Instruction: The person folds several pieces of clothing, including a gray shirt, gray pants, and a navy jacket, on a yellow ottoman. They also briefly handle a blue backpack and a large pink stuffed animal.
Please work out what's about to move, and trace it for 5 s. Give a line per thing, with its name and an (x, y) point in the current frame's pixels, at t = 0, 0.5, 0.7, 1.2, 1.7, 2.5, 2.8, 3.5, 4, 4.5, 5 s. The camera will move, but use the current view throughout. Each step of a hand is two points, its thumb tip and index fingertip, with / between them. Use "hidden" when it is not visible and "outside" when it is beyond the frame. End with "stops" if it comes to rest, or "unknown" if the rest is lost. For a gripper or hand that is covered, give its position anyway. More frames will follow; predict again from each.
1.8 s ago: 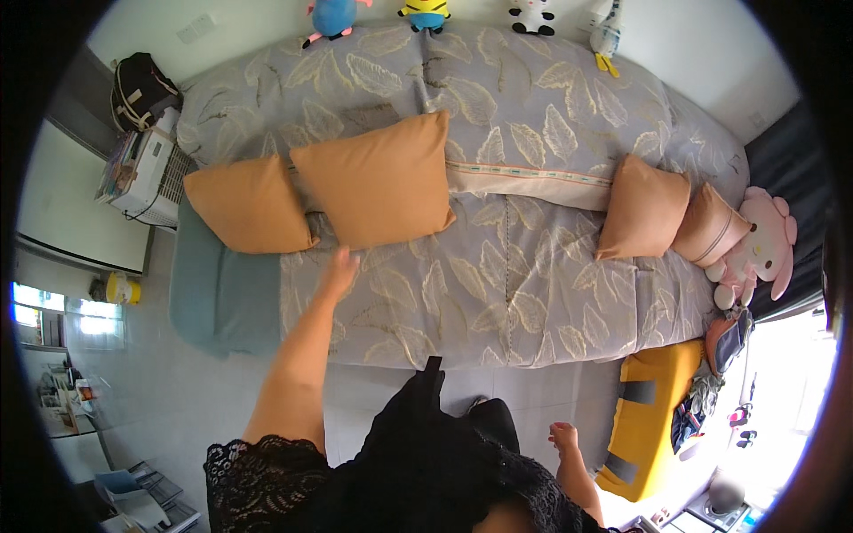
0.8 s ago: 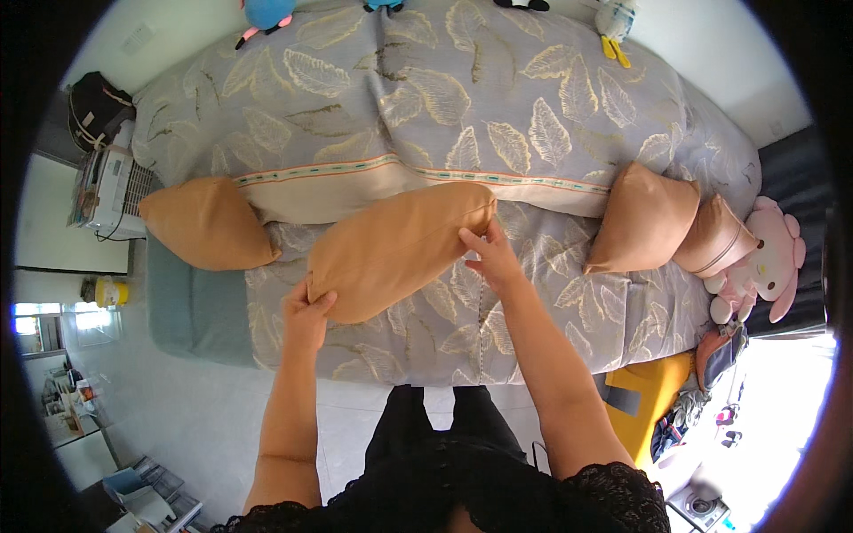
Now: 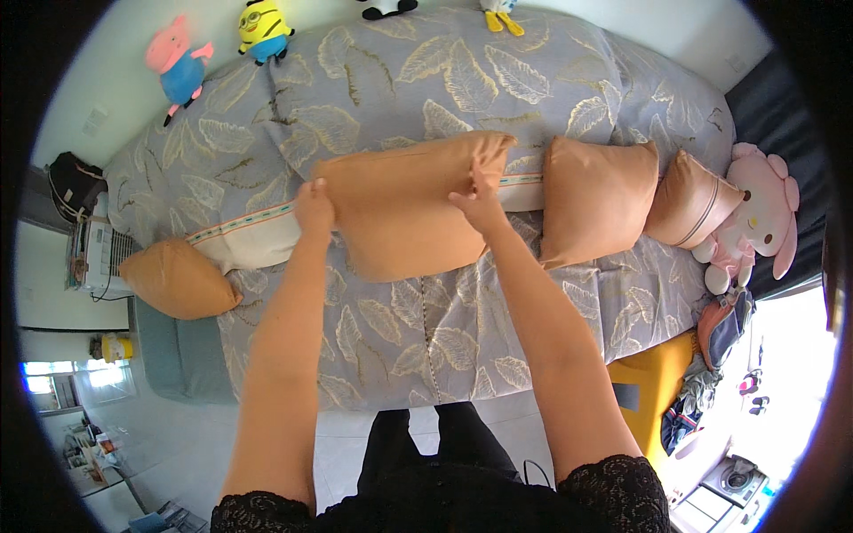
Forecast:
orange cushion: (411, 205) (412, 213) (428, 212) stops
orange cushion: (597, 200) (597, 200) (597, 200) (591, 198) (585, 191) (542, 195) (553, 206) stops
left hand: (327, 183)/(316, 185) (348, 220)/(310, 208) (380, 304)/(347, 292) (537, 260)/(509, 247) (548, 219)/(537, 209) (490, 234)/(472, 245) (482, 319)/(463, 319) (618, 338)/(620, 312) (614, 342)/(617, 317) (563, 309)/(554, 288) (449, 346)/(417, 342)
right hand: (449, 197)/(468, 163) (486, 294)/(494, 269) (557, 317)/(562, 303) (620, 237)/(639, 225) (610, 236)/(610, 220) (575, 248)/(596, 240) (602, 364)/(608, 359) (676, 313)/(683, 303) (647, 263)/(650, 248) (578, 304)/(575, 282) (567, 290)/(567, 268)

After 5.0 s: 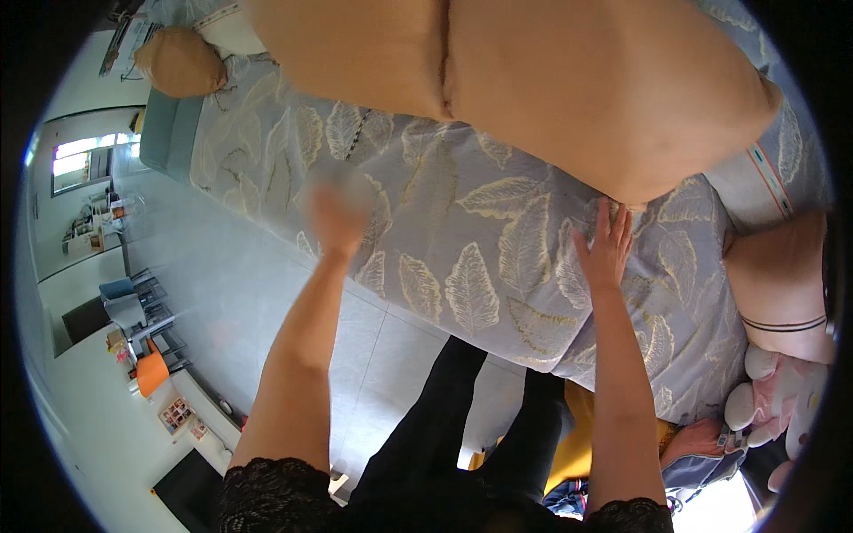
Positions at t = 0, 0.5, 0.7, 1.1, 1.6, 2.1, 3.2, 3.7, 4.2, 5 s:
blue and pink backpack: (706, 456) (706, 456) (706, 456) (706, 456) (706, 456) (706, 456) (706, 456) (699, 444) (680, 480) (664, 530)
left hand: (366, 205)/(331, 180) (405, 280)/(375, 238) (401, 275)/(372, 233) (533, 323)/(549, 288) (570, 367)/(611, 314) (560, 365)/(602, 308) (526, 332)/(519, 301) (602, 502)/(612, 485) (674, 525)/(703, 523) outside
right hand: (569, 239)/(589, 209) (459, 251)/(464, 220) (453, 364)/(453, 335) (630, 327)/(657, 326) (622, 335)/(648, 322) (630, 350)/(657, 336) (616, 504)/(614, 503) (707, 458)/(712, 457) (609, 522)/(612, 522) outside

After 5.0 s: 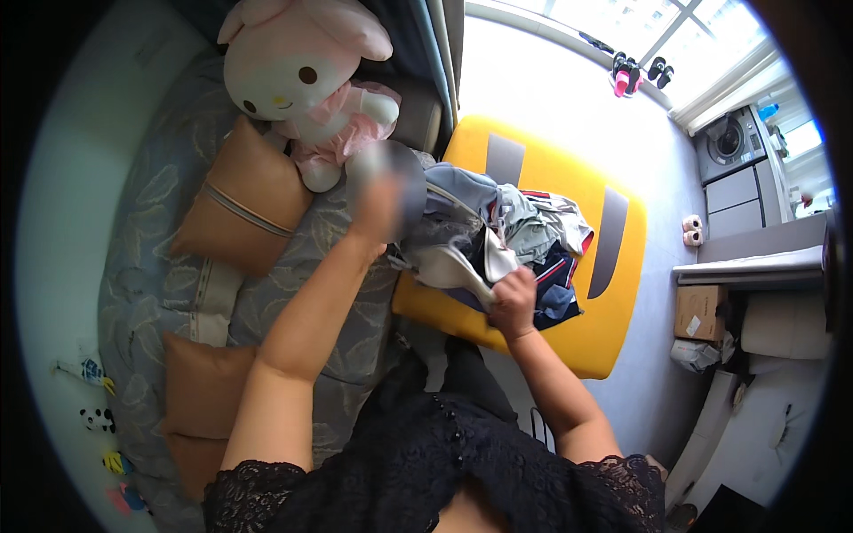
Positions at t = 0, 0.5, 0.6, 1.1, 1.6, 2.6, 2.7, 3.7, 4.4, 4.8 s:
blue and pink backpack: (446, 233) (414, 308) (410, 305) (417, 301) (420, 300) (414, 309) stops
left hand: (403, 174)/(409, 176) (435, 317)/(429, 322) (431, 323)/(423, 326) (396, 314)/(388, 324) (428, 343)/(411, 344) (405, 360)/(396, 359) (405, 360)/(396, 359) (406, 359)/(400, 354) (349, 324)/(363, 316) (363, 321)/(382, 320)
right hand: (497, 290)/(499, 293) (446, 313)/(447, 313) (447, 320)/(446, 320) (480, 310)/(473, 307) (460, 265)/(454, 262) (417, 308)/(427, 313) (419, 307)/(426, 312) (430, 292)/(431, 293) (478, 346)/(478, 348) (412, 288)/(409, 291)

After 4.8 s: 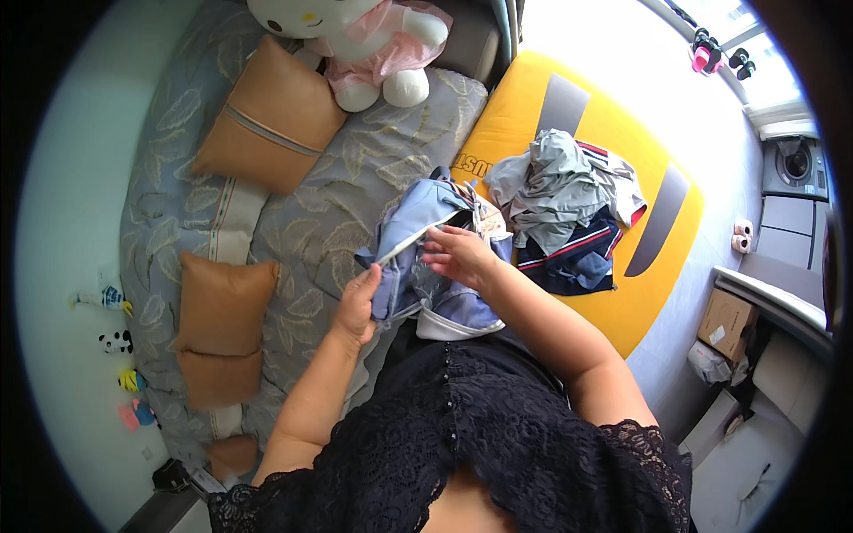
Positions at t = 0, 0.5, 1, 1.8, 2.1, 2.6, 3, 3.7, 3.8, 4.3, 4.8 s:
blue and pink backpack: (433, 256) (430, 252) (431, 254) (438, 259) (441, 260) (439, 259) (441, 260) (435, 264) (430, 266) (458, 289) (483, 309)
left hand: (372, 266)/(395, 265) (371, 258)/(394, 257) (365, 249)/(393, 252) (378, 247)/(401, 251) (375, 246)/(400, 250) (369, 247)/(394, 250) (370, 248)/(394, 250) (387, 246)/(406, 251) (386, 243)/(406, 248) (429, 277)/(446, 284) (458, 342)/(453, 324)
right hand: (434, 234)/(432, 234) (571, 276)/(571, 281) (446, 233)/(445, 241) (456, 195)/(459, 210) (464, 207)/(462, 219) (473, 288)/(473, 272) (506, 277)/(512, 263) (489, 286)/(502, 284) (476, 294)/(490, 296) (489, 316)/(492, 318) (455, 331)/(454, 325)

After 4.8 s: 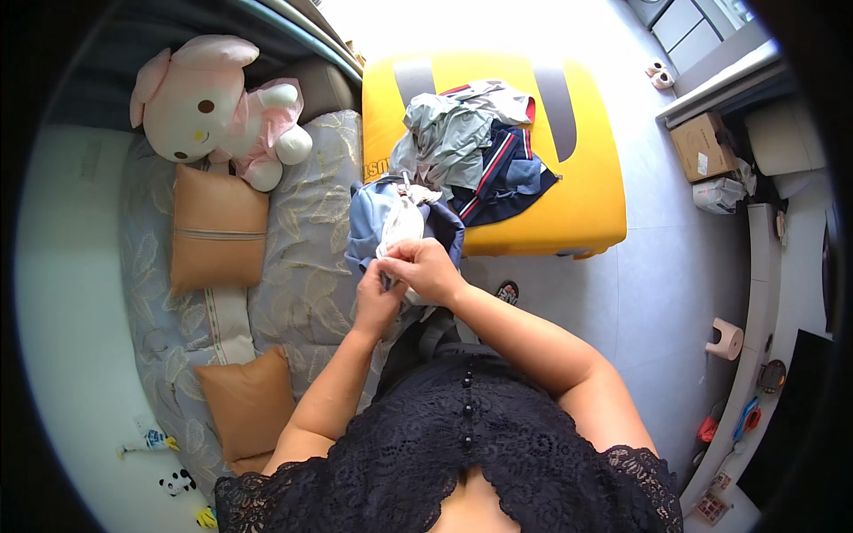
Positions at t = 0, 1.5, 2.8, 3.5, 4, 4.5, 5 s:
blue and pink backpack: (404, 233) (758, 334) (809, 191) (809, 164) (810, 165) (819, 179) hidden
left hand: (407, 277)/(395, 266) (791, 311)/(790, 300) (800, 205)/(798, 199) (802, 171)/(799, 165) (800, 167)/(798, 160) (797, 184)/(796, 175) unknown
right hand: (387, 260)/(388, 260) (689, 355)/(683, 342) (789, 215)/(793, 201) (796, 182)/(795, 169) (797, 181)/(796, 171) (815, 186)/(815, 176) unknown

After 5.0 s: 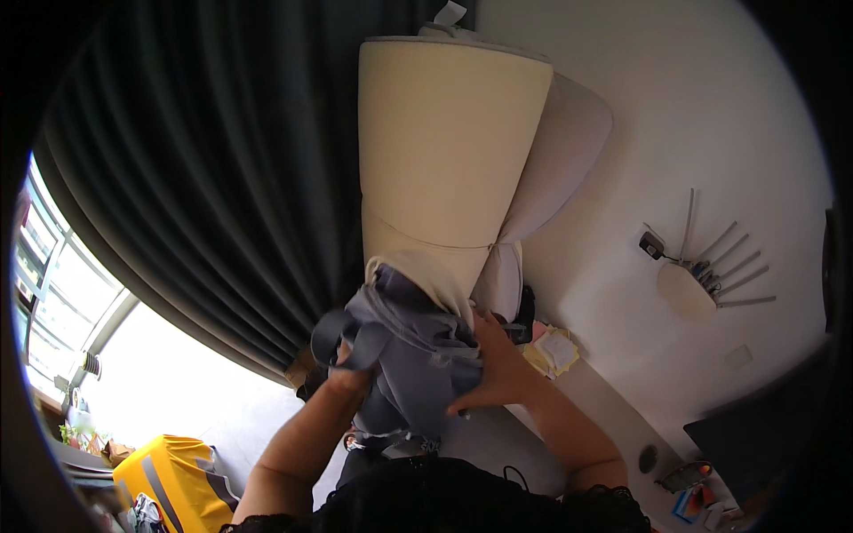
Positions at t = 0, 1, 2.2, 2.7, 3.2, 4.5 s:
blue and pink backpack: (407, 353) outside (491, 1) outside hidden hidden

